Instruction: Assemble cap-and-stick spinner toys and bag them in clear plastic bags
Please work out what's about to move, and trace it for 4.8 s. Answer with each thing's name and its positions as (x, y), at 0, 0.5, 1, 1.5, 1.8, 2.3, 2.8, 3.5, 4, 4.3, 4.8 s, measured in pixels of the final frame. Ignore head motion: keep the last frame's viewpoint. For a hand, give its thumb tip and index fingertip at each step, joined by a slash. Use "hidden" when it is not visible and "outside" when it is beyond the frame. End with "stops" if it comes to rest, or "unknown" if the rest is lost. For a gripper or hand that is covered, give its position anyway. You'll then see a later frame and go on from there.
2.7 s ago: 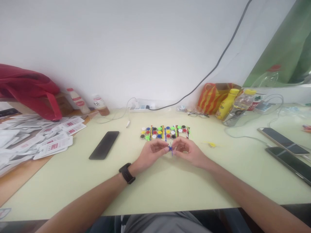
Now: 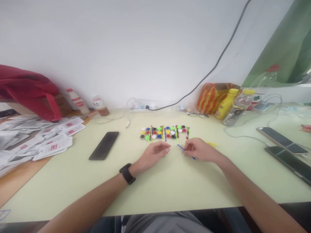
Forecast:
blue cap-and-stick spinner: (184, 150) (196, 144) (204, 138) (207, 138) stops
right hand: (185, 154)/(188, 154) (201, 148)/(201, 150) (206, 142)/(201, 140) (185, 145)/(182, 144) (188, 151)/(195, 151) (187, 142)/(183, 138) (186, 144)/(187, 142) (195, 133)/(191, 135) (193, 136)/(190, 140) stops

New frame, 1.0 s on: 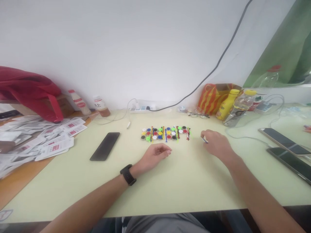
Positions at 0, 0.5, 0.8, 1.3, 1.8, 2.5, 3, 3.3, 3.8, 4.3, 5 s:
white spinner stick: hidden hidden hidden hidden hidden hidden (186, 132) (186, 132) (187, 133) (191, 135) (175, 151)
white spinner cap: hidden hidden hidden hidden hidden hidden (180, 128) (180, 128) (181, 131) (185, 137) (166, 156)
left hand: (171, 152)/(172, 153) (172, 153)/(172, 154) (172, 152)/(172, 153) (173, 153)/(172, 155) (172, 153)/(172, 154) (172, 153)/(172, 154) (172, 153)/(172, 154) (172, 153)/(172, 155) (172, 153)/(172, 155) (172, 153)/(172, 154) (173, 160)/(171, 159)
right hand: (207, 142)/(202, 140) (186, 146)/(183, 145) (189, 151)/(196, 152) (188, 143)/(184, 139) (187, 144)/(188, 142) (196, 133)/(192, 136) (194, 137)/(191, 140) (195, 138)/(192, 140) (196, 138)/(191, 140) (199, 136)/(197, 139) (183, 145)/(179, 148)

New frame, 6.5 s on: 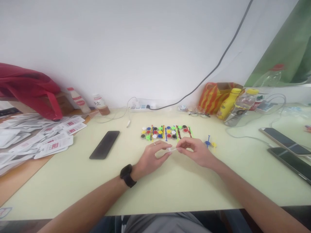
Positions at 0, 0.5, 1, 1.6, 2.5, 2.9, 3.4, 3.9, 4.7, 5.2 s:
left hand: (171, 153)/(173, 148) (171, 156)/(173, 152) (174, 159)/(176, 153) (172, 151)/(171, 148) stops
right hand: (178, 149)/(177, 150) (178, 150)/(178, 152) (178, 148)/(178, 149) (181, 147)/(174, 134) (174, 152)/(175, 148) (177, 148)/(177, 130) (176, 148)/(181, 151) (176, 149)/(175, 135) (174, 152)/(175, 149) (178, 144)/(181, 159)

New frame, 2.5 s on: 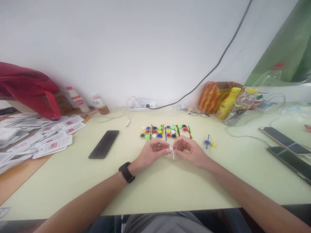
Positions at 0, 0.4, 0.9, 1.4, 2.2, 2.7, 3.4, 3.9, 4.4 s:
right hand: (174, 151)/(175, 148) (176, 147)/(177, 129) (176, 147)/(181, 150) (176, 149)/(174, 134) (174, 151)/(175, 148) (178, 144)/(180, 158) (173, 151)/(174, 148) (181, 139)/(193, 159) (173, 152)/(175, 151)

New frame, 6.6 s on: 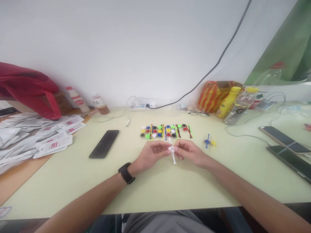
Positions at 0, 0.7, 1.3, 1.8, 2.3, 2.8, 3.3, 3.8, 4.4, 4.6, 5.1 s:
white spinner stick: (173, 153) (175, 151) (202, 126) (204, 136) stops
white spinner cap: (172, 149) (172, 149) (204, 130) (203, 135) stops
red spinner stick: (190, 132) (190, 132) (190, 132) (190, 132) (190, 132) (190, 132) (190, 132) (190, 130) (191, 125) stops
left hand: (172, 154)/(172, 148) (172, 153)/(165, 151) (171, 150)/(169, 150) (172, 151)/(169, 152) stops
right hand: (173, 148)/(177, 154) (174, 149)/(173, 151) (205, 130)/(206, 131) (202, 128)/(205, 130) unknown

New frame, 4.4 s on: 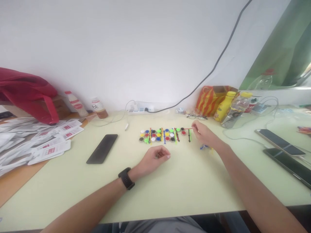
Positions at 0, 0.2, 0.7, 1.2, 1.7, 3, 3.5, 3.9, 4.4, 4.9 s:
red spinner stick: (189, 129) (188, 129) (189, 131) (187, 148) (172, 146) (169, 153) (172, 154) (172, 157) (174, 159) (173, 155)
red spinner cap: (184, 133) (184, 133) (184, 133) (183, 153) (167, 156) (169, 154) (169, 154) (170, 157) (172, 157) (170, 151)
left hand: (172, 156)/(170, 158) (172, 157)/(170, 158) (172, 156)/(169, 158) (172, 162)/(172, 153) (172, 161)/(166, 158) (173, 159)/(174, 154) (169, 157)/(171, 154) (169, 161)/(172, 160) (173, 159)/(173, 157) (170, 155)/(169, 152)
right hand: (194, 128)/(193, 130) (194, 129)/(192, 132) (194, 132)/(191, 134) (191, 146)/(192, 149) (177, 146)/(178, 150) (175, 155)/(170, 152) (176, 151)/(174, 151) (176, 152)/(174, 151) (177, 148)/(174, 145) (179, 150)/(186, 161)

